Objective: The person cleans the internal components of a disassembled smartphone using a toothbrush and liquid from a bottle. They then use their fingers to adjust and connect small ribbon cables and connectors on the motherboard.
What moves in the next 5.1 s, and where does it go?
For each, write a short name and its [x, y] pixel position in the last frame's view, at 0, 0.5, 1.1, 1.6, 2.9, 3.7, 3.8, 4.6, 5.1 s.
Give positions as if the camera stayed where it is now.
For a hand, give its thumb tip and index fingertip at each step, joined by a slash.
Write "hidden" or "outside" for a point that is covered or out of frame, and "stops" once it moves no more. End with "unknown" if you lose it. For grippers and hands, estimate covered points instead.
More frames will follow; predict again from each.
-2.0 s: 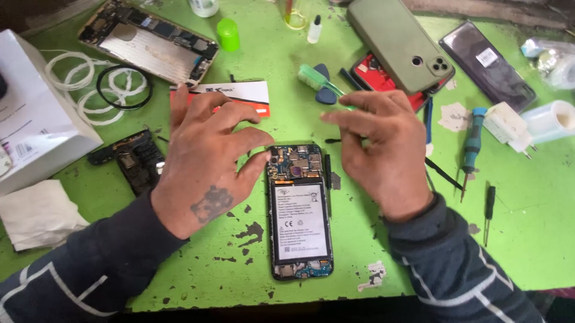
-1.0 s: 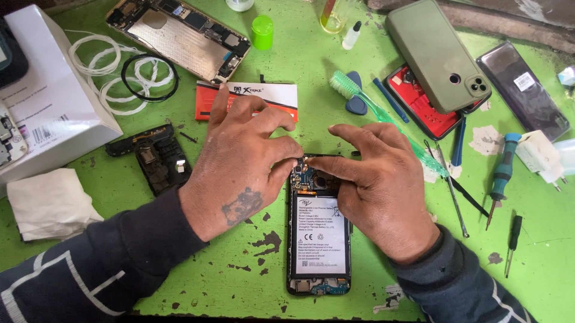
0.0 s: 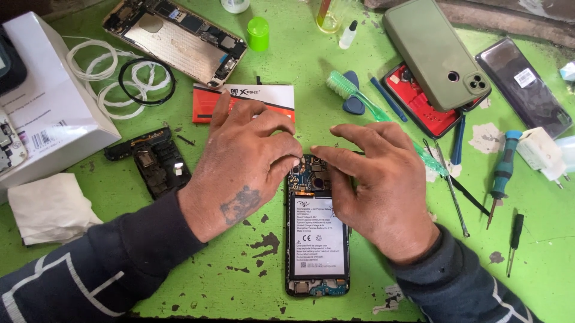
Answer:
green toothbrush: [384, 119] [384, 119] [384, 119] [384, 119] [384, 119] [384, 119] [384, 119] [368, 118] [367, 119]
tiny phone camera module: [304, 161] [304, 164] [309, 162] [312, 160] [313, 161] [272, 126] [265, 117] [270, 118] hidden
left hand: [298, 158]/[294, 159] [300, 157]/[300, 157] [307, 171]/[305, 158] [310, 165]/[305, 159] [313, 163]/[310, 161] [270, 129]/[267, 136] [263, 120]/[259, 124] [254, 126]/[261, 121] [256, 110]/[273, 102]
right hand: [332, 154]/[313, 153] [310, 160]/[311, 163] [316, 157]/[317, 161] [322, 162]/[317, 167] [327, 166]/[320, 171] [403, 120]/[399, 107] [408, 118]/[408, 103] [381, 129]/[378, 111] [372, 132]/[369, 115]

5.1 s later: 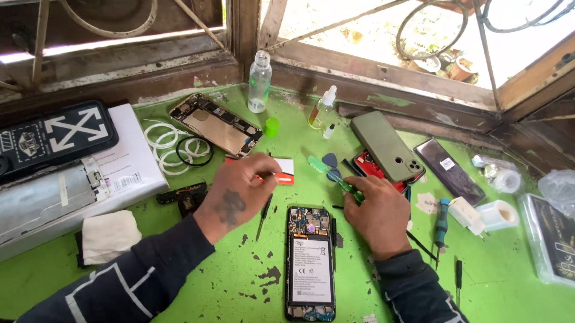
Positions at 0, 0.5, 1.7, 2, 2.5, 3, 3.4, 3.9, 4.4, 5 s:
green toothbrush: [343, 184] [344, 189] [341, 188] [340, 187] [323, 179] [323, 179] [323, 179] [340, 184] [340, 187] [339, 189]
clear plastic bottle with green label: [260, 83] [260, 83] [261, 77] [258, 76] [259, 83] [266, 83] [296, 95] [294, 164] [292, 169] [296, 192]
left hand: [272, 174]/[283, 170] [301, 208]/[307, 207] [283, 81]/[241, 42] [284, 81]/[248, 52] [278, 92]/[239, 58] [272, 94]/[259, 78] [295, 98]/[292, 85] [285, 179]/[294, 164] [284, 183]/[296, 165] [284, 206]/[300, 185]
right hand: [348, 196]/[345, 184] [346, 199]/[344, 186] [343, 195]/[343, 184] [343, 196]/[341, 184] [322, 166]/[329, 141] [261, 82]/[258, 56] [291, 88]/[294, 75] [336, 201]/[342, 173] [350, 205]/[344, 186] [357, 206]/[346, 188]

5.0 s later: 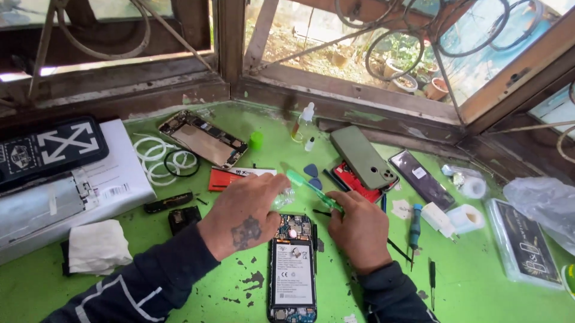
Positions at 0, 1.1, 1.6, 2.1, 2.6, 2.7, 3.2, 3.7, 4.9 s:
green toothbrush: [323, 196] [316, 206] [310, 210] [309, 209] [308, 210] [306, 210] [320, 198] [320, 195] [318, 200]
clear plastic bottle with green label: [281, 197] [272, 189] [269, 190] [273, 189] [274, 189] [273, 188] [259, 148] [239, 90] [237, 101]
left hand: [270, 209]/[284, 190] [281, 195]/[274, 185] [276, 202]/[268, 188] [279, 198]/[276, 186] [279, 199]/[275, 186] [277, 199]/[272, 187] [281, 151]/[276, 140] [248, 74]/[249, 64] [249, 87]/[243, 75]
right hand: [338, 210]/[328, 194] [326, 227]/[323, 204] [321, 229]/[315, 209] [327, 234]/[316, 214] [328, 234]/[316, 215] [327, 234]/[315, 215] [337, 220]/[331, 200] [331, 212]/[328, 197] [329, 213]/[322, 199]

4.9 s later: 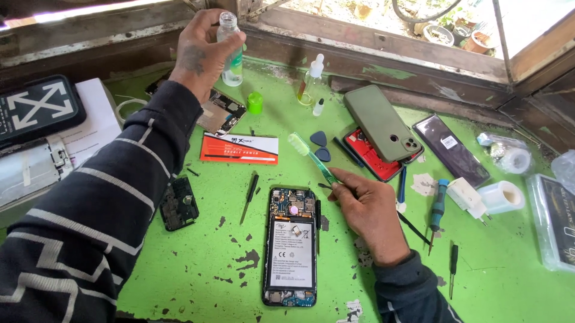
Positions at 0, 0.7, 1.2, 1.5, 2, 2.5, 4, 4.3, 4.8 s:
green toothbrush: [325, 170] [323, 174] [322, 175] [323, 176] [325, 168] [314, 176] [318, 175] stops
tiny phone camera module: [296, 231] [296, 231] [295, 228] [296, 227] [283, 192] [269, 157] stops
left hand: [243, 33]/[235, 18] [296, 205]/[292, 207] [291, 237]/[302, 216] [293, 229]/[293, 225] [281, 177]/[286, 178] [270, 160]/[274, 158] stops
right hand: [336, 186]/[329, 170] [332, 186]/[328, 171] [332, 188]/[327, 174] [332, 187]/[327, 173] [335, 185]/[332, 169] [320, 194]/[318, 171] [323, 188]/[320, 170] stops

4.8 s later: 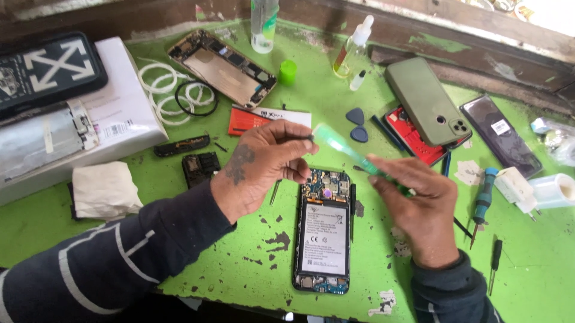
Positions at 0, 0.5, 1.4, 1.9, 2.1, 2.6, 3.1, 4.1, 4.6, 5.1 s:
green toothbrush: [364, 162] [370, 162] [367, 181] [370, 176] [367, 177] [367, 174] [372, 174] [366, 176] [365, 176] [373, 176]
left hand: [310, 146]/[314, 137] [311, 145]/[313, 137] [338, 255]/[344, 257] [347, 254]/[344, 255] [346, 255]/[344, 255] [343, 260]/[346, 255] [344, 261]/[346, 256] [334, 269]/[348, 258] stops
right hand: [368, 176]/[365, 159] [376, 178]/[381, 158] [379, 195]/[372, 176] [380, 188]/[376, 170] [379, 191]/[373, 173] [376, 188]/[372, 169] [381, 186]/[376, 166] [376, 190]/[373, 175] [375, 188]/[371, 171] [385, 190]/[379, 174]

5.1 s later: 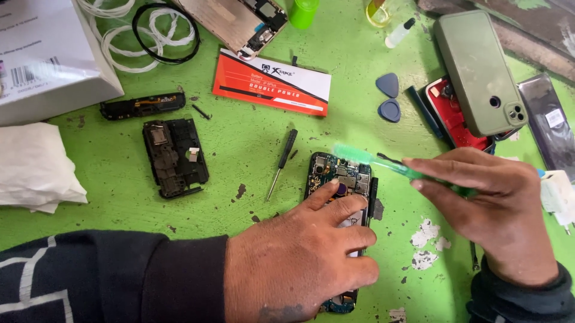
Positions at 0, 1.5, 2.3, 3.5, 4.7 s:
green toothbrush: [402, 170] [404, 184] [415, 176] [430, 176] [419, 190]
left hand: [341, 284]/[356, 276] [342, 277]/[355, 275] [331, 276]/[355, 279] [328, 277]/[353, 278] [361, 197]/[377, 216]
right hand: [415, 190]/[413, 169] [421, 207]/[412, 189] [426, 193]/[420, 168] [448, 195]/[437, 173] [430, 205]/[422, 182]

